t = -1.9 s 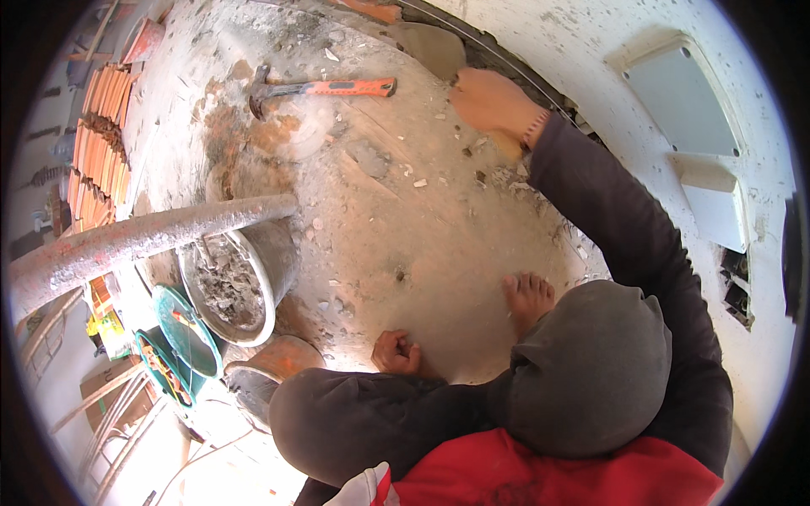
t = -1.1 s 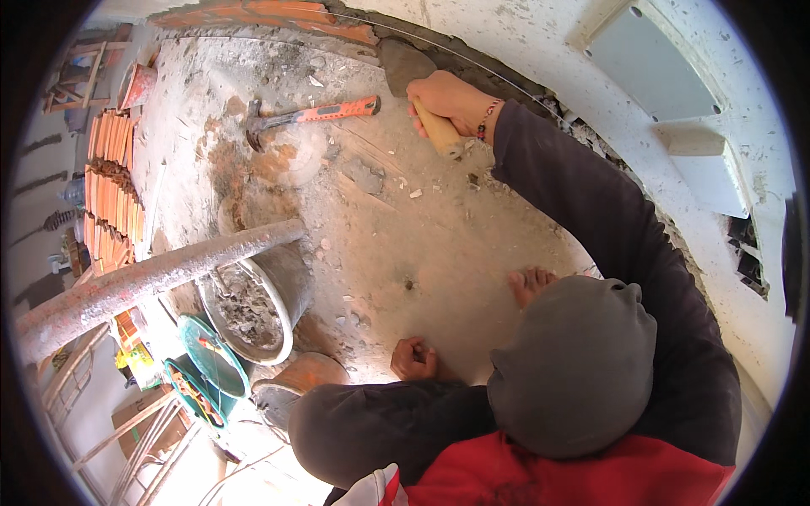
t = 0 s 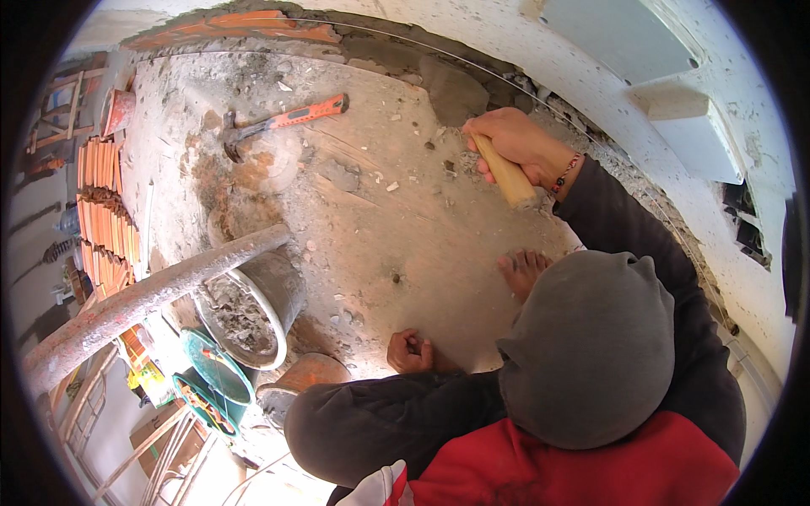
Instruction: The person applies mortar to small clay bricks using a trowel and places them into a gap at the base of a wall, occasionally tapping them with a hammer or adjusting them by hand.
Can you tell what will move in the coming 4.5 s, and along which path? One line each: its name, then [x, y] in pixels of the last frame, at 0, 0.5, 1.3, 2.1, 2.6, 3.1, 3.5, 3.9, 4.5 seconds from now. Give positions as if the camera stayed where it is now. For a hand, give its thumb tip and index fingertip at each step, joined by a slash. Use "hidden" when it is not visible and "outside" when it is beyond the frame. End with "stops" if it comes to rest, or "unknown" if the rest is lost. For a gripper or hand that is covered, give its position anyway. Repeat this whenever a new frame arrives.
steel trowel with wooden handle: [461, 106] [499, 125] [555, 148] [463, 87] [505, 98] [464, 102] [522, 123] [517, 110] [573, 132]
right hand: [465, 126]/[470, 140] [514, 148]/[510, 160] [578, 184]/[569, 191] [488, 104]/[510, 119] [533, 130]/[545, 139] [490, 109]/[501, 131] [553, 138]/[555, 156] [549, 149]/[560, 142] [599, 174]/[604, 159]

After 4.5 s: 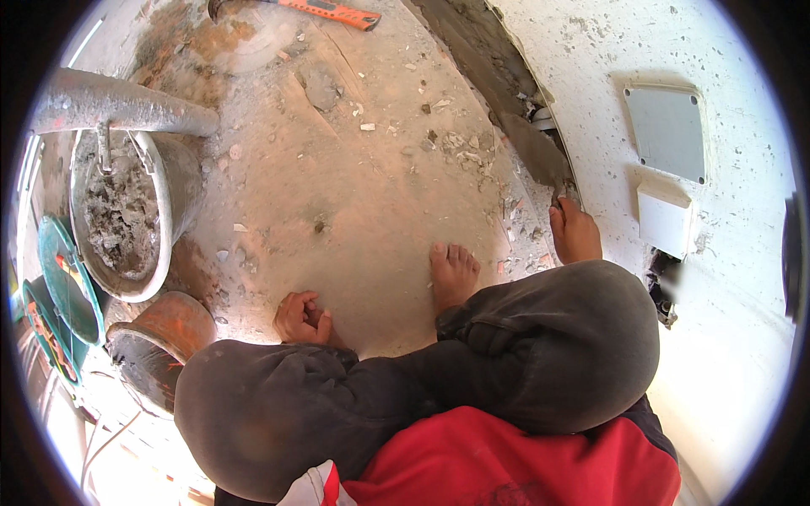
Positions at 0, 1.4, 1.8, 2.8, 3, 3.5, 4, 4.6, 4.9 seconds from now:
steel trowel with wooden handle: [547, 167] [529, 179] [530, 183] [403, 127] [306, 139] [146, 251] [243, 203] [165, 212] [162, 355]
dark mortar-stained bucket with rope handle: [157, 347] [157, 347] [157, 347] [157, 347] [157, 347] [157, 347] [173, 339] [172, 363] [176, 402]
left hand: [325, 312]/[314, 297] [319, 311]/[309, 295] [315, 308]/[304, 294] [310, 322]/[303, 314] [298, 354]/[295, 346] [232, 386]/[241, 377] [160, 410]/[170, 391] [163, 415]/[157, 399] [163, 434]/[154, 423]
right hand: [553, 208]/[560, 200] [540, 207]/[529, 221] [544, 211]/[531, 225] [473, 207]/[465, 173] [410, 200]/[392, 158] [178, 250]/[209, 242] [290, 207]/[323, 204] [233, 243]/[215, 222] [200, 362]/[188, 347]

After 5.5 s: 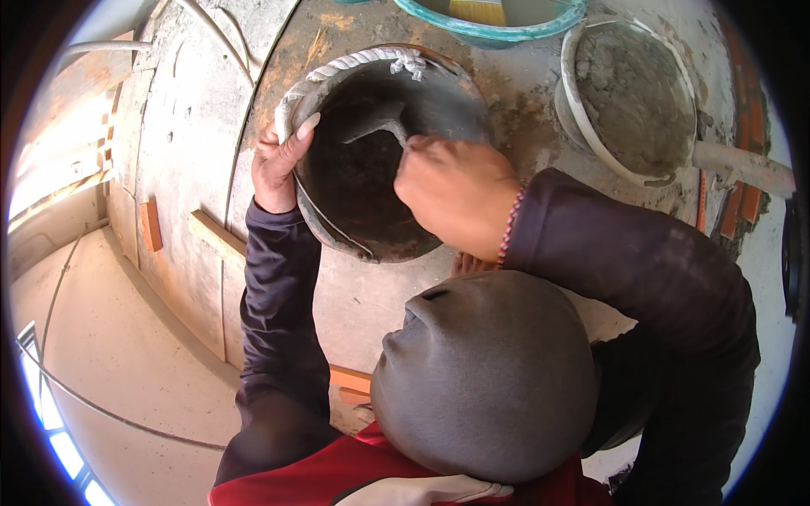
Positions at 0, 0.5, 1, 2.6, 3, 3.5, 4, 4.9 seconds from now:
steel trowel with wooden handle: [382, 123] [377, 113] [415, 111] [445, 123] [450, 115] [449, 139] [437, 166] [410, 187]
left hand: [304, 130]/[314, 108] [319, 124]/[331, 106] [316, 126]/[324, 109] [336, 126]/[340, 111] [337, 132]/[341, 109] [336, 131]/[338, 113] [316, 156]/[314, 130] [321, 145]/[324, 115]
right hand: [425, 188]/[429, 183] [422, 171]/[423, 163] [454, 162]/[455, 149] [481, 184]/[486, 181] [470, 178]/[478, 183] [466, 189]/[470, 193] [468, 211]/[474, 214] [476, 219]/[465, 184]

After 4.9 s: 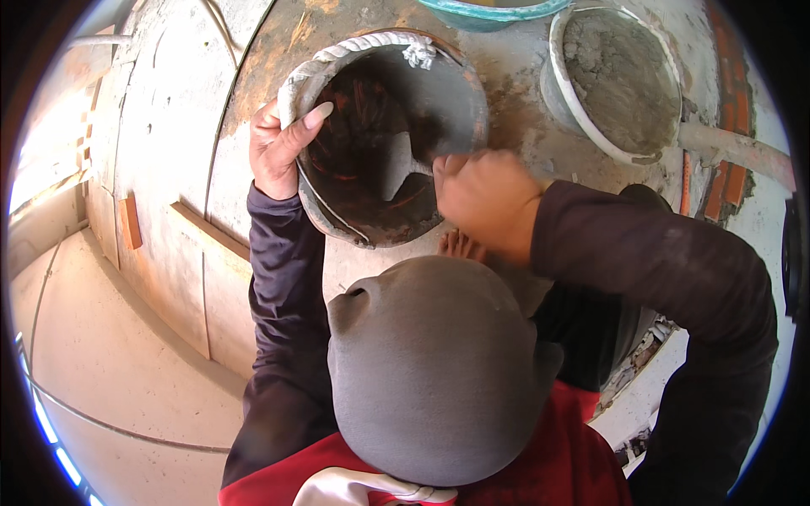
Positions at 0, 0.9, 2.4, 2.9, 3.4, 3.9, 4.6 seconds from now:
steel trowel with wooden handle: [399, 164] [372, 178] [421, 124] [445, 122] [437, 127] [427, 146] [419, 172]
dark mortar-stained bucket with rope handle: [387, 139] [379, 130] [394, 133] [402, 139] [392, 139] [389, 142] [370, 130]
left hand: [309, 120]/[312, 90] [262, 105]/[292, 79] [324, 100]/[330, 86] [359, 110]/[358, 105] [343, 127]/[338, 97] [343, 137]/[338, 110] [275, 130]/[276, 97]
right hand: [466, 196]/[455, 162] [441, 190]/[437, 182] [468, 173]/[466, 164] [487, 154]/[486, 148] [491, 141]/[489, 139] [469, 164]/[482, 160] [469, 203]/[486, 200]

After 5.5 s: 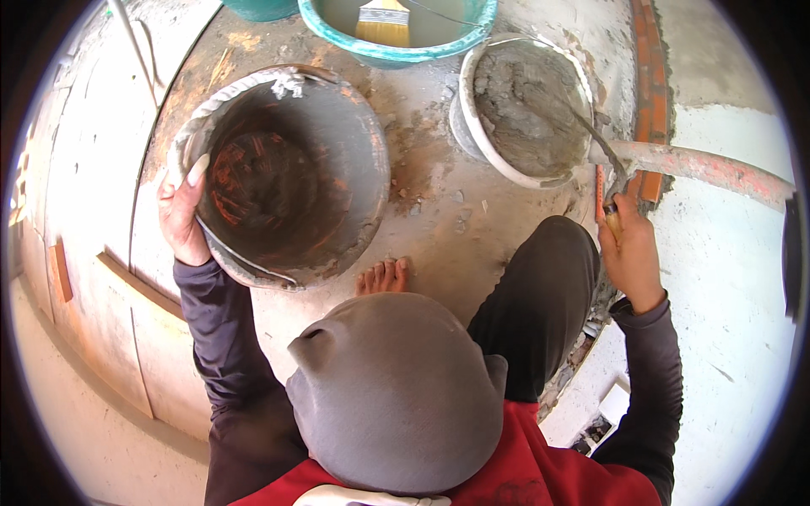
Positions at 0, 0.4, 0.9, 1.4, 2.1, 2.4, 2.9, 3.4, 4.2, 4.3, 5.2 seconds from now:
steel trowel with wooden handle: [607, 152] [608, 147] [351, 139] [346, 151] [334, 209] [314, 225] [571, 163] [549, 186] [600, 236] [561, 205] [342, 150]
dark mortar-stained bucket with rope handle: [283, 177] [279, 181] [311, 190] [297, 200] [284, 201] [275, 191] [274, 177] [261, 172] [263, 173] [256, 177] [290, 171]
left hand: [193, 177]/[198, 145] [202, 169]/[205, 140] [281, 170]/[271, 174] [262, 199]/[256, 168] [229, 209]/[222, 178] [211, 201]/[204, 173] [170, 199]/[188, 166] [151, 188]/[175, 157] [149, 192]/[172, 161] [147, 196]/[169, 164] [232, 161]/[231, 136]
right hand: [609, 225]/[614, 197] [604, 227]/[608, 223] [393, 173]/[395, 172] [404, 163]/[400, 157] [384, 220]/[392, 216] [376, 246]/[387, 239] [597, 238]/[590, 232] [543, 228]/[551, 215] [582, 286]/[579, 283] [575, 262]/[570, 272] [397, 213]/[385, 183]

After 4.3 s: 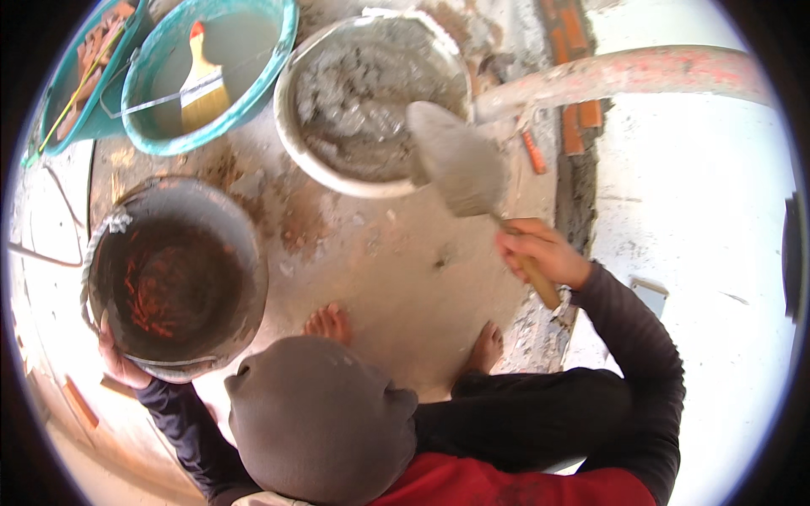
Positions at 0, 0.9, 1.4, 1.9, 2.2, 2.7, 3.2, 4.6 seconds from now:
steel trowel with wooden handle: [471, 185] [218, 235] [232, 276] [229, 244] [251, 271] [239, 234] [249, 278] [233, 316]
dark mortar-stained bucket with rope handle: [177, 278] [166, 289] [182, 283] [196, 279] [198, 277] [182, 291] [172, 294] [182, 301]
left hand: [102, 331]/[108, 298] [128, 298]/[120, 277] [134, 315]/[123, 284] [149, 314]/[141, 285] [157, 305]/[149, 283] [157, 310]/[151, 294] [150, 310]/[143, 300] [158, 337]/[136, 308]
right hand: [510, 243]/[509, 256] [282, 275]/[264, 249] [282, 304]/[258, 277] [290, 300]/[272, 269] [299, 309]/[288, 280] [274, 285]/[275, 266] [286, 314]/[287, 293] [279, 336]/[276, 333]

